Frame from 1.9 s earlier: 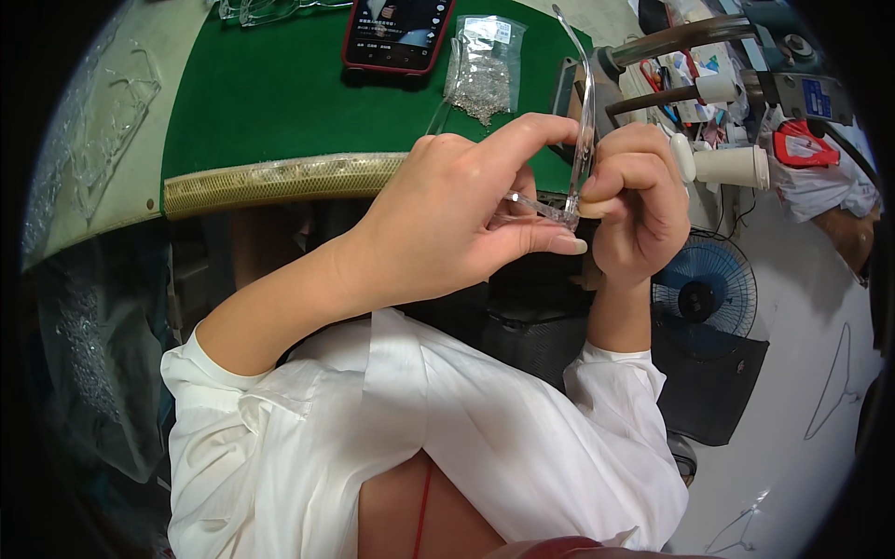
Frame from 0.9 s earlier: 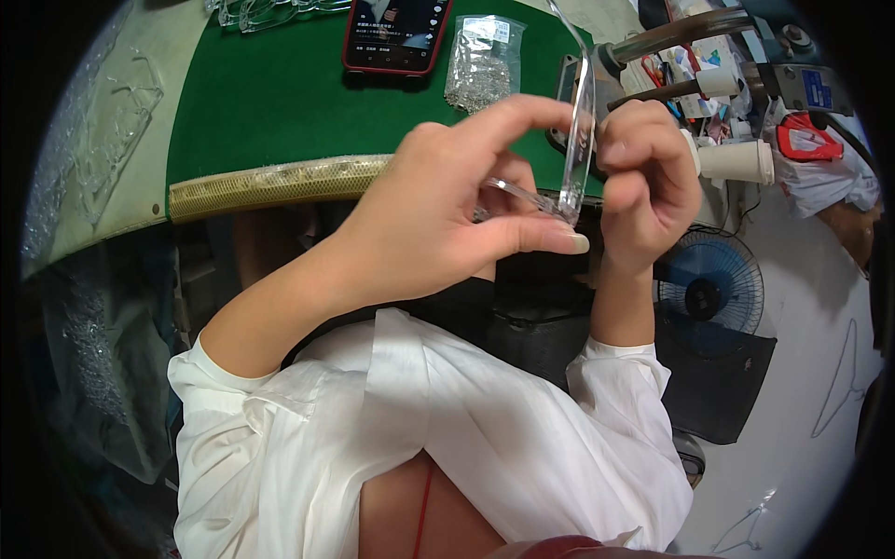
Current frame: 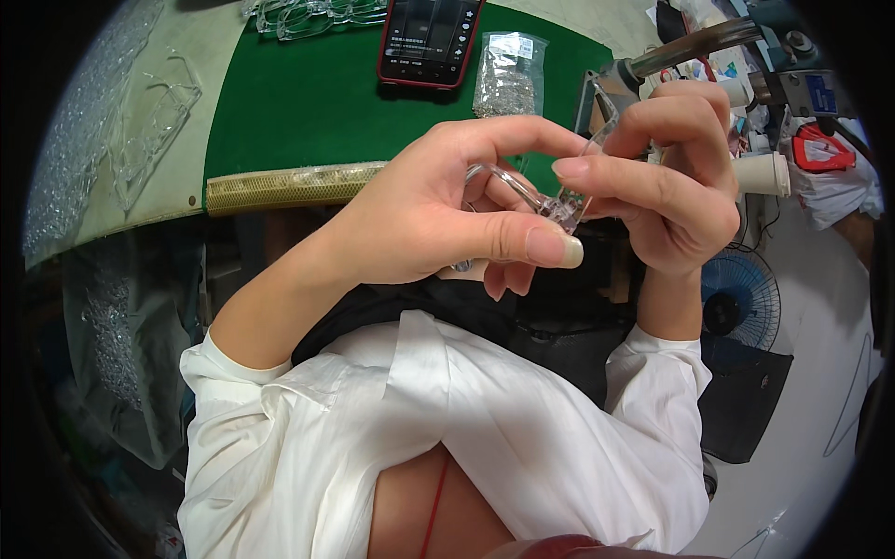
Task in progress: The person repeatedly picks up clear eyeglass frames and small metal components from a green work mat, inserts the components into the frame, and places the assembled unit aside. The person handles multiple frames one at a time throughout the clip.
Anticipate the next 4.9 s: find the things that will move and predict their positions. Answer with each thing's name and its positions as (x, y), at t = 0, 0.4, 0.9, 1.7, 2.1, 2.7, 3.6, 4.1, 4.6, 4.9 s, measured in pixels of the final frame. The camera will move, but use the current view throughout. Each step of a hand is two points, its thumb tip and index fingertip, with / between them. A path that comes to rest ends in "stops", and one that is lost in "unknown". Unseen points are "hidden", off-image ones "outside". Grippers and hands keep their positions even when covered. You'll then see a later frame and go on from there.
clear eyeglass frame: (540, 200) (541, 194) (401, 205) (401, 201) (468, 217) (560, 215) (590, 190) (583, 187) (581, 185) (597, 171)
left hand: (564, 257)/(579, 157) (566, 250)/(584, 166) (444, 224)/(462, 92) (435, 234)/(447, 93) (494, 261)/(517, 129) (570, 250)/(587, 147) (603, 234)/(621, 123) (591, 230)/(611, 120) (593, 224)/(609, 114) (590, 189)/(625, 106)
right hand: (581, 228)/(573, 164) (585, 221)/(576, 158) (505, 171)/(505, 127) (542, 156)/(546, 152) (540, 156)/(550, 155) (604, 205)/(602, 186) (640, 259)/(644, 167) (599, 260)/(628, 156) (585, 254)/(623, 157) (646, 196)/(617, 137)

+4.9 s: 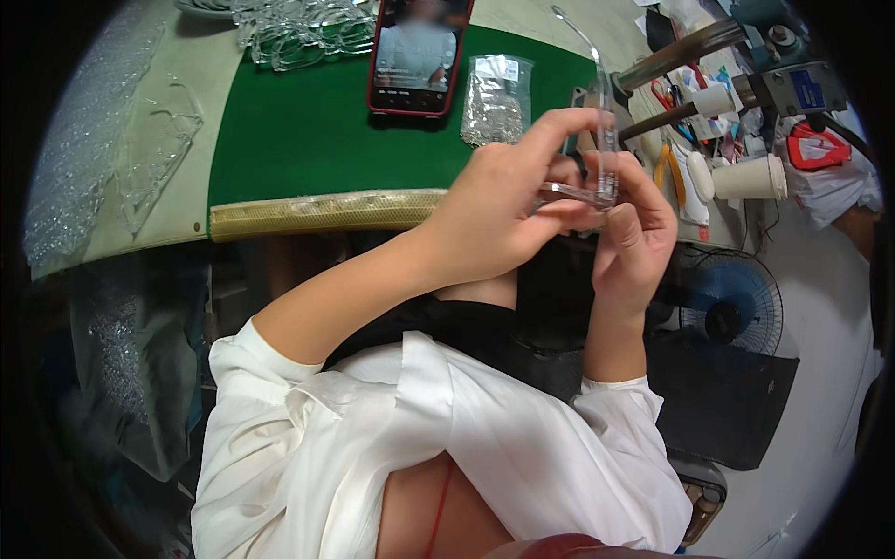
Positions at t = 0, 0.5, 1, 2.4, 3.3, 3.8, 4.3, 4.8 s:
clear eyeglass frame: (576, 193) (683, 131) (699, 125) (275, 244) (238, 200) (363, 241) (366, 243) (372, 241)
left hand: (572, 210)/(603, 125) (650, 154)/(662, 141) (681, 134)/(680, 131) (220, 244)/(261, 197) (227, 212)/(268, 103) (394, 264)/(373, 116) (380, 262)/(361, 119) (393, 262)/(376, 124)
right hand: (622, 215)/(596, 157) (717, 135)/(695, 106) (731, 122)/(712, 111) (510, 206)/(513, 172) (511, 180)/(523, 176) (525, 169)/(534, 171) (530, 161)/(539, 164) (520, 166)/(531, 169)

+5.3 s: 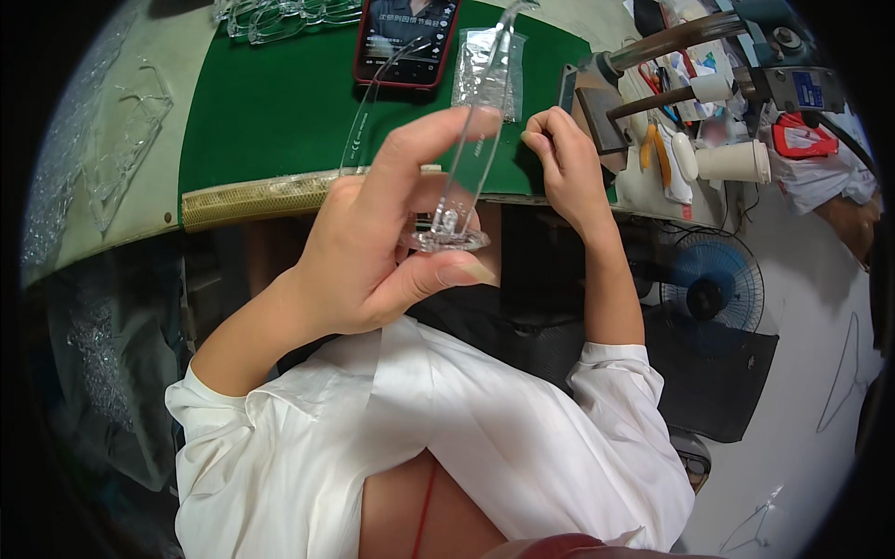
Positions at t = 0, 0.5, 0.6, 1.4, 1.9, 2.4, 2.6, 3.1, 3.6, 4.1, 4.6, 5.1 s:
clear eyeglass frame: (441, 238) (442, 235) (441, 231) (529, 226) (552, 226) (552, 226) (550, 224) (548, 220) (546, 214) (549, 206) (551, 209) (574, 172)
left hand: (484, 292)/(454, 105) (487, 276)/(458, 108) (485, 274)/(456, 107) (552, 255)/(552, 132) (568, 249)/(566, 137) (567, 245)/(567, 141) (569, 243)/(567, 144) (570, 241)/(565, 144) (579, 238)/(566, 141) (568, 226)/(572, 133) (579, 229)/(570, 130) (597, 194)/(582, 95)
right hand: (525, 136)/(532, 135) (509, 130)/(519, 130) (512, 132)/(523, 133) (599, 158)/(585, 155) (567, 205)/(583, 180) (573, 204)/(585, 178) (572, 203)/(585, 178) (572, 207)/(581, 173) (577, 214)/(582, 174) (565, 194)/(589, 175) (580, 189)/(586, 175) (607, 183)/(582, 144)

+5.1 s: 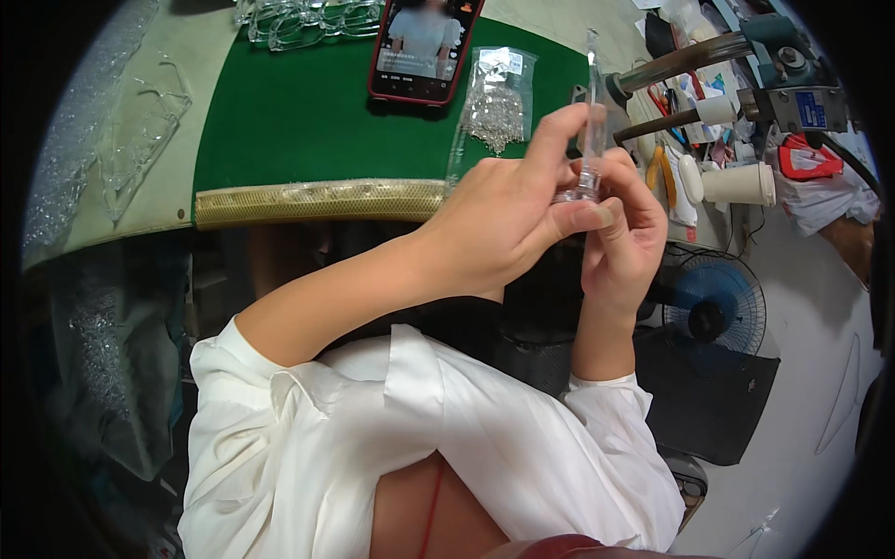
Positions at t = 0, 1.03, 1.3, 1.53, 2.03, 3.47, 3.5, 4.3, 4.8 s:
clear eyeglass frame: (576, 193) (699, 132) (697, 129) (701, 134) (221, 241) hidden hidden hidden hidden
clear eyeglass frame: hidden hidden hidden hidden hidden (337, 21) (339, 21) (243, 150) (300, 180)
black hand press lever: (852, 164) (852, 164) hidden (848, 210) hidden hidden hidden hidden hidden
left hand: (599, 214)/(587, 117) (686, 144)/(662, 136) (686, 141)/(664, 137) (693, 141)/(671, 134) (183, 250)/(210, 242) (357, 20)/outside (357, 18)/outside (216, 70)/(266, 20) (352, 195)/(338, 97)
right hand: (607, 204)/(586, 166) (745, 132)/(742, 121) unknown

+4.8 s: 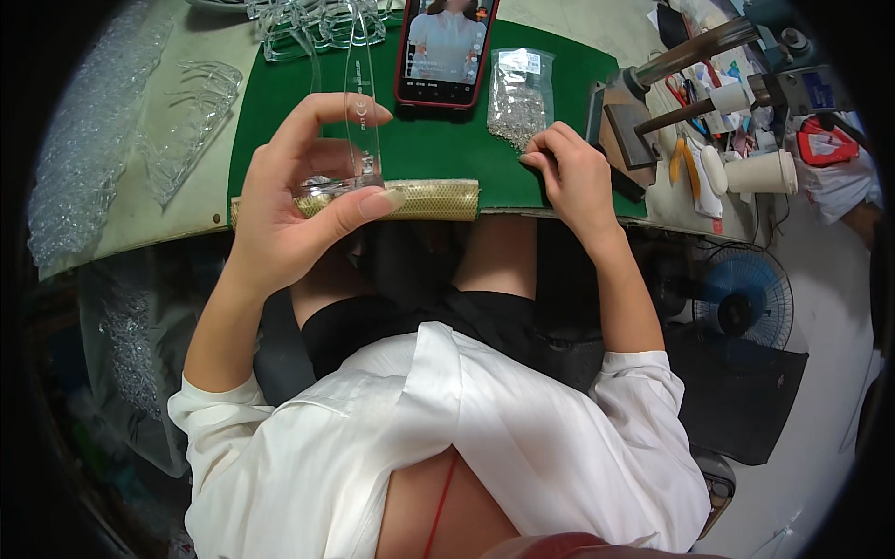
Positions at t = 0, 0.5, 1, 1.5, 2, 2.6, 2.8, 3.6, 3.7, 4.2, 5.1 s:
clear eyeglass frame: (336, 183) (373, 196) (561, 224) (559, 221) (563, 221) (566, 221) (567, 220) (564, 214) (564, 215) (566, 213) (710, 114)
left hand: (385, 196)/(366, 105) (430, 223)/(411, 111) (577, 254)/(588, 154) (577, 252)/(588, 155) (577, 253)/(588, 157) (579, 251)/(590, 159) (580, 252)/(591, 160) (578, 251)/(591, 156) (579, 249)/(591, 153) (582, 248)/(595, 151) (683, 135)/(686, 127)
right hand: (529, 155)/(538, 153) (536, 164)/(544, 165) (599, 204)/(610, 189) (593, 194)/(608, 184) (592, 197)/(609, 189) (595, 204)/(607, 187) (597, 204)/(608, 188) (599, 212)/(607, 195) (597, 204)/(608, 194) (609, 204)/(617, 180) (756, 140)/(729, 121)

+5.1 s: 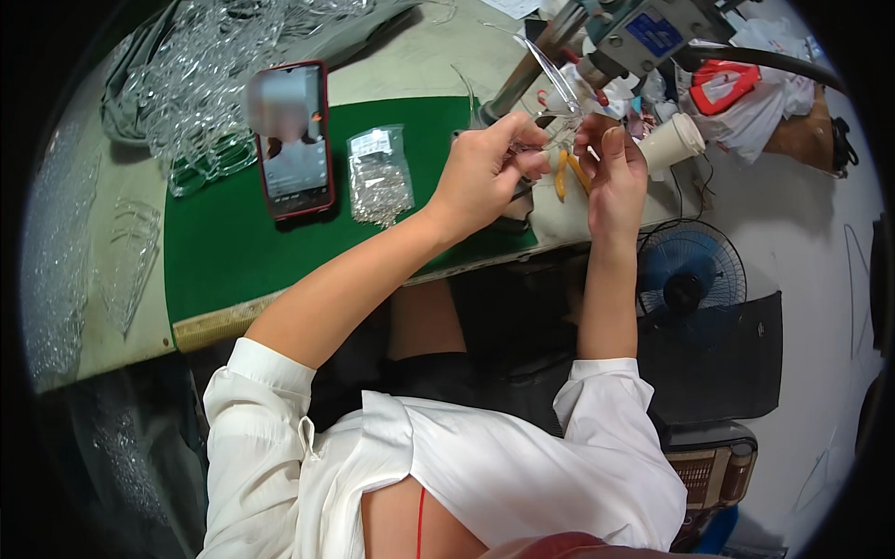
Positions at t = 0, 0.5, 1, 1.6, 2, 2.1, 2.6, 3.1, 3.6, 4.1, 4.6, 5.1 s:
clear eyeglass frame: (557, 123) (567, 121) (552, 118) (160, 349) (197, 324) (211, 322) (224, 326) (239, 322) (252, 321) (276, 326) (412, 299) (417, 295)
black hand press lever: (772, 59) (766, 58) (751, 53) (658, 55) stops
left hand: (534, 157)/(535, 148) (551, 140)/(552, 135) (541, 154)/(541, 132) (140, 322)/(132, 276) (176, 330)/(205, 243) (183, 331)/(213, 237) (202, 335)/(212, 234) (215, 342)/(214, 229) (233, 340)/(234, 234) (273, 348)/(270, 234) (438, 316)/(412, 227) (436, 311)/(416, 224)
right hand: (612, 126)/(582, 120) (801, 90)/(781, 54) (789, 92)/(777, 70) (428, 230)/(422, 226) (409, 236)/(407, 228) (405, 237)/(406, 228) (393, 238)/(405, 234) (413, 226)/(413, 225) (402, 233)/(412, 229) (407, 229)/(416, 229) (411, 277)/(426, 253) (410, 280)/(427, 255)

